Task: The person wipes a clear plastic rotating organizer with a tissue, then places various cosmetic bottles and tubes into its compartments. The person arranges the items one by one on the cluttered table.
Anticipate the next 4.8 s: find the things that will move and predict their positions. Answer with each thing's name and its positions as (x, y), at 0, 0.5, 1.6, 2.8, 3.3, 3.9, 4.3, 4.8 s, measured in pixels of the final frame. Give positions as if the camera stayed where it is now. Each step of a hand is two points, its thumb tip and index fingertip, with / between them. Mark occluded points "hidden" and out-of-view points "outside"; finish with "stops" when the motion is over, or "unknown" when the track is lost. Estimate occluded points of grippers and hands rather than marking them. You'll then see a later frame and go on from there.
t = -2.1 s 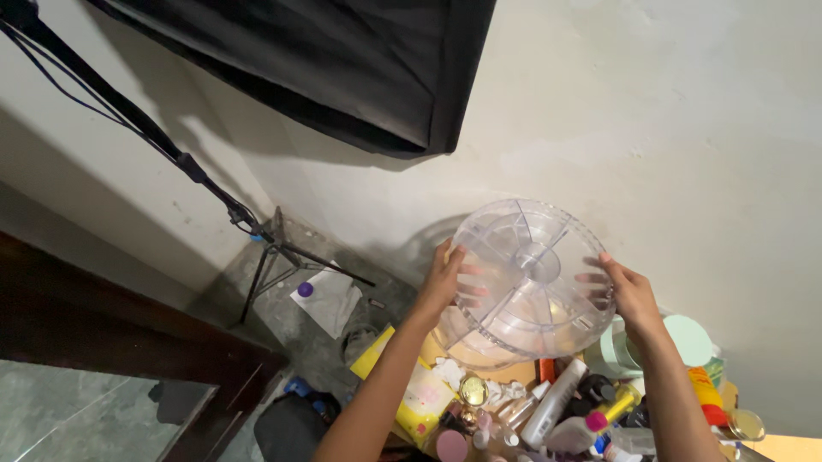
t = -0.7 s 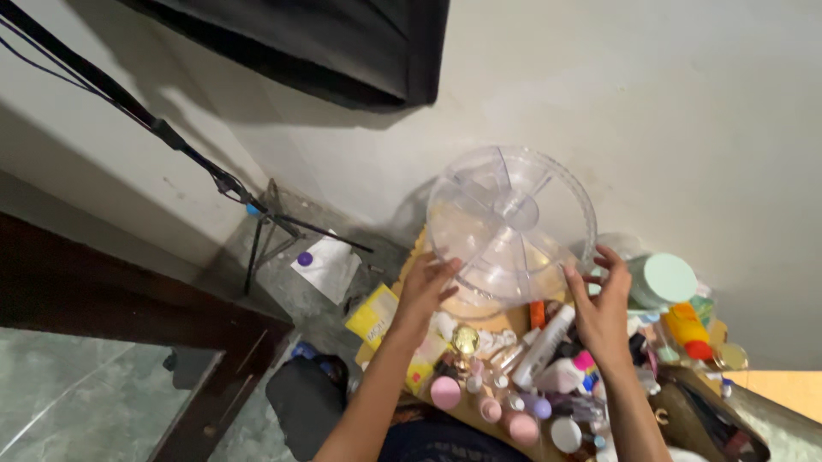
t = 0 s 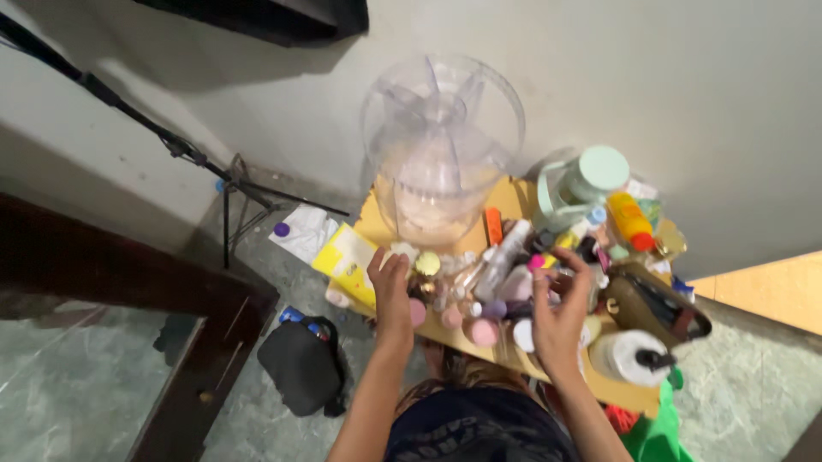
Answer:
left hand: (402, 260)/(385, 247) (473, 408)/(457, 386) (575, 381)/(572, 364) (568, 376)/(571, 370) (504, 333)/(519, 339) (380, 242)/(391, 227) (360, 179)/(376, 187) (373, 165)/(386, 180)
right hand: (537, 276)/(558, 254) (596, 422)/(598, 411) (588, 370)/(583, 352) (626, 363)/(616, 361) (573, 349)/(567, 354) (430, 247)/(424, 239) (435, 162)/(434, 155) (380, 161)/(384, 159)

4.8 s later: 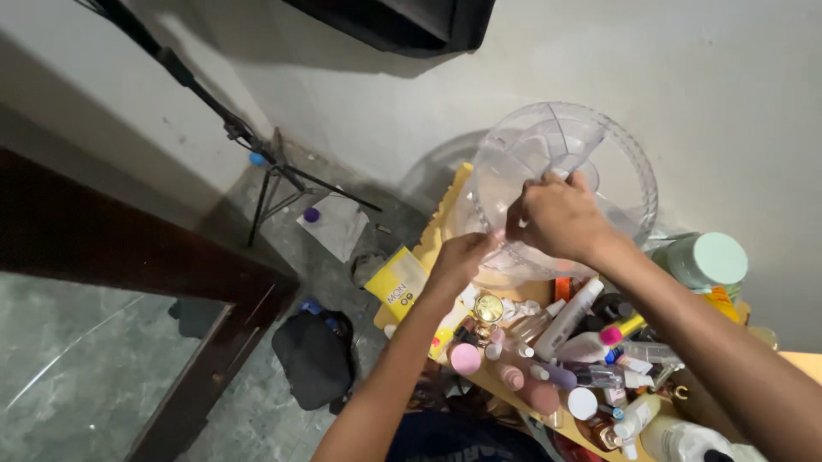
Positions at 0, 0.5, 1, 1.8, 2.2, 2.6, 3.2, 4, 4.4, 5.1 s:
left hand: (498, 234)/(502, 246) (507, 242)/(500, 261) (508, 238)/(501, 258) (505, 238)/(499, 257) stops
right hand: (513, 235)/(515, 232) (517, 237)/(525, 236) (517, 245)/(523, 235) (528, 241)/(534, 236) (533, 229)/(534, 229) (525, 240)/(528, 240) (520, 233)/(523, 240) (512, 256)/(516, 248) (507, 261)/(526, 243) (511, 265)/(514, 246)

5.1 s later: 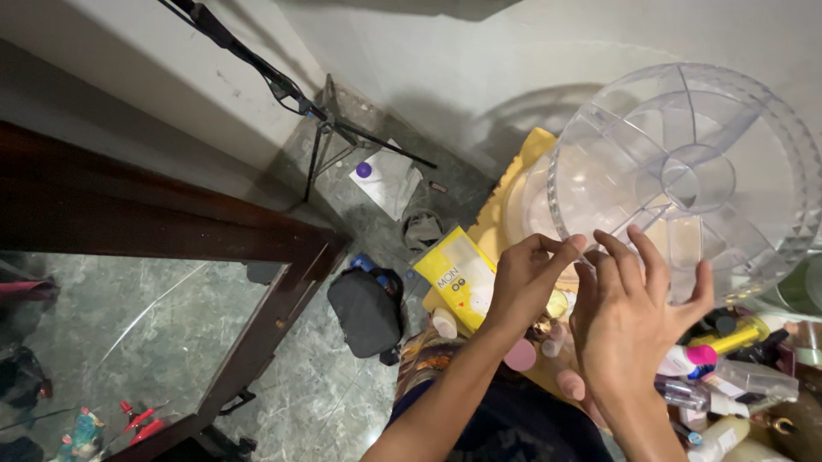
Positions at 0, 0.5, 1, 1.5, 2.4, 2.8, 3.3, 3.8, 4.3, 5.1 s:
clear plastic rotating organizer: (668, 186) (671, 187) (662, 188) (662, 188) (649, 205) (658, 198) (658, 197) (656, 196) (658, 203) (691, 192)
left hand: (580, 242)/(568, 261) (570, 226)/(556, 247) (503, 182)/(531, 173) (613, 124)/(622, 115) (611, 83)/(597, 83) (615, 77)/(609, 78) (614, 78)/(608, 81) (618, 78)/(609, 78) (621, 78)/(609, 85) (606, 147)/(597, 88)
right hand: (592, 272)/(598, 250) (611, 227)/(597, 207) (696, 115)/(682, 93) (631, 164)/(636, 120) (646, 84)/(634, 80) (631, 88)/(633, 79) (637, 87)/(627, 73) (636, 87)/(629, 75) (633, 78)/(626, 76) (628, 158)/(627, 127)

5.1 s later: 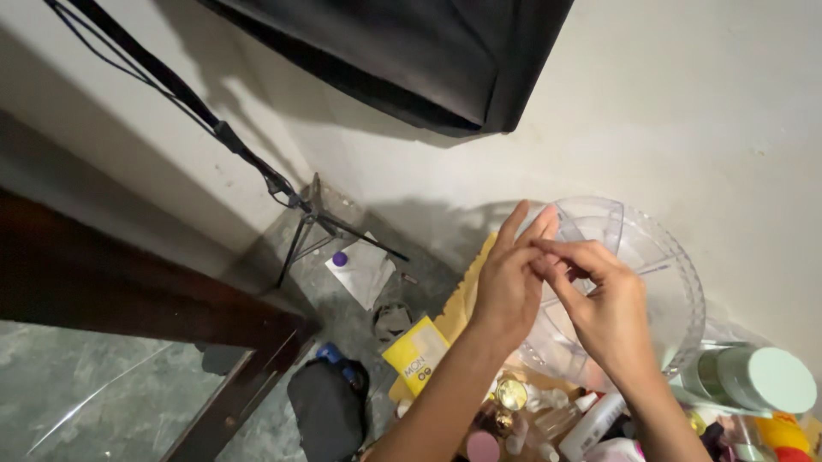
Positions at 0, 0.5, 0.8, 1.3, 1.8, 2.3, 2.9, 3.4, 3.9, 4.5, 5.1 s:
clear plastic rotating organizer: (597, 293) (597, 293) (597, 293) (606, 291) (603, 288) (604, 287) (605, 286) (601, 283) (601, 279) (596, 291) (616, 302)
left hand: (533, 252)/(527, 205) (505, 269)/(520, 246) (540, 348)/(539, 351) (557, 348)/(551, 367) (569, 359)/(561, 385) (559, 350)/(550, 372) (557, 352)/(548, 375) (580, 355)/(575, 344) (579, 349)/(577, 347) (496, 328)/(495, 322) (583, 385)/(542, 355)
right hand: (545, 263)/(543, 240) (613, 284)/(610, 271) (657, 350)/(652, 343) (629, 384)/(621, 367) (607, 377)/(601, 374) (592, 367)/(596, 371) (597, 374)/(591, 368) (595, 362)/(589, 348) (595, 349)/(575, 314) (647, 320)/(660, 304) (647, 373)/(638, 357)

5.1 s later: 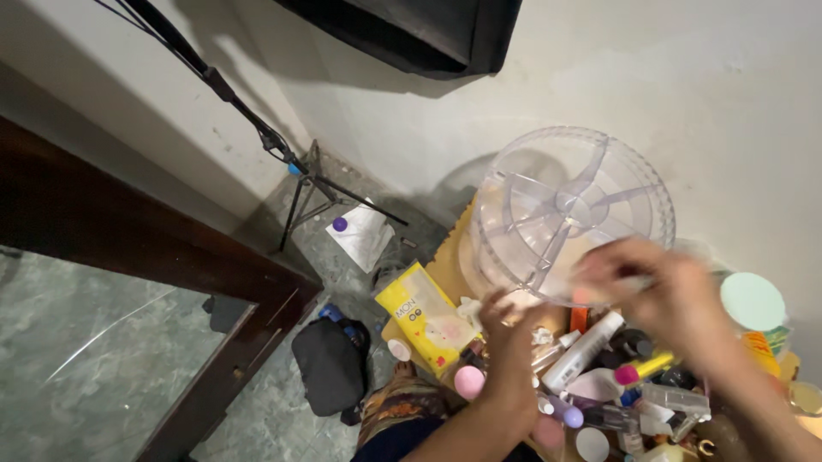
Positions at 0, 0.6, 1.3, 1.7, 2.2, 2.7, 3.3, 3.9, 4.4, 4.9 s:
clear plastic rotating organizer: (568, 218) (567, 219) (565, 221) (569, 223) (563, 225) (570, 224) (579, 237) (578, 246) (581, 257) (598, 262)
left hand: (541, 300)/(509, 283) (529, 276)/(487, 265) (554, 290)/(536, 280) (551, 289)/(531, 276) (552, 286)/(521, 268) (565, 290)/(528, 269) (569, 290)/(524, 269) (565, 284)/(521, 269) (567, 279)/(518, 271) (522, 374)/(509, 357)
right hand: (594, 279)/(586, 266) (613, 293)/(601, 275) (591, 303)/(577, 294) (581, 287)/(582, 290) (581, 298)/(573, 289) (573, 298)/(586, 282) (579, 280)/(586, 275) (578, 270)/(578, 273) (580, 291)/(577, 283) (547, 401)/(540, 373)

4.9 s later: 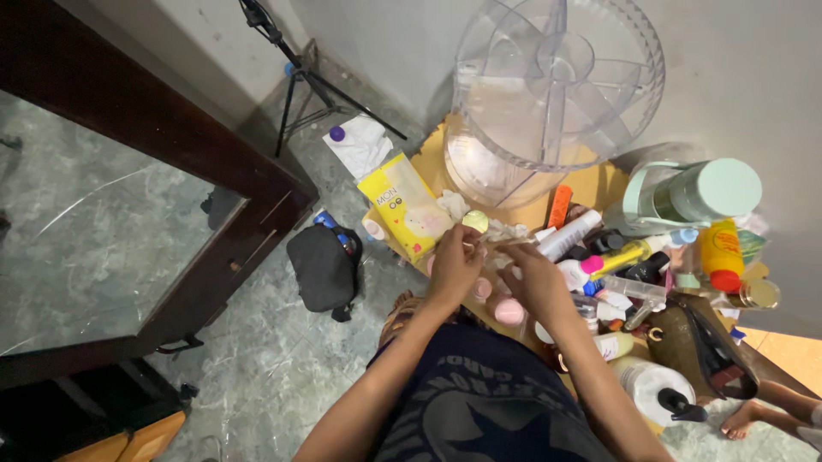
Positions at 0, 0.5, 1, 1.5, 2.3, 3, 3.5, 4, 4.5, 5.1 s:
small clear spray bottle with white cap: hidden (574, 227) (630, 94) (610, 88) stops
small clear spray bottle with white cap: (505, 295) (505, 295) (505, 295) (546, 276) (665, 219) (645, 70) (636, 71) stops
small pink bottle: (480, 290) (480, 290) (480, 290) (481, 294) (506, 233) (507, 138) (496, 263) (499, 279) stops
clear bottle with white cap: (520, 255) (520, 255) (520, 255) (520, 255) (520, 255) (520, 255) (520, 255) (517, 255) (524, 249) (579, 220)
left hand: (485, 249)/(475, 233) (493, 192)/(495, 163) (522, 186)/(520, 141) (491, 311)/(496, 263) (514, 257)/(513, 212) (519, 170)/(517, 115) (503, 277)/(504, 248) (500, 290)/(507, 270) (505, 288)/(507, 246) (552, 260)/(557, 212)
right hand: (505, 273)/(502, 248) (594, 239)/(593, 215) (639, 94)/(625, 72) (515, 285)/(514, 271) (695, 244)/(698, 207) (653, 71)/(659, 31) (540, 243)/(536, 232) (534, 248)/(532, 240) (536, 252)/(536, 239) (582, 230)/(602, 200)

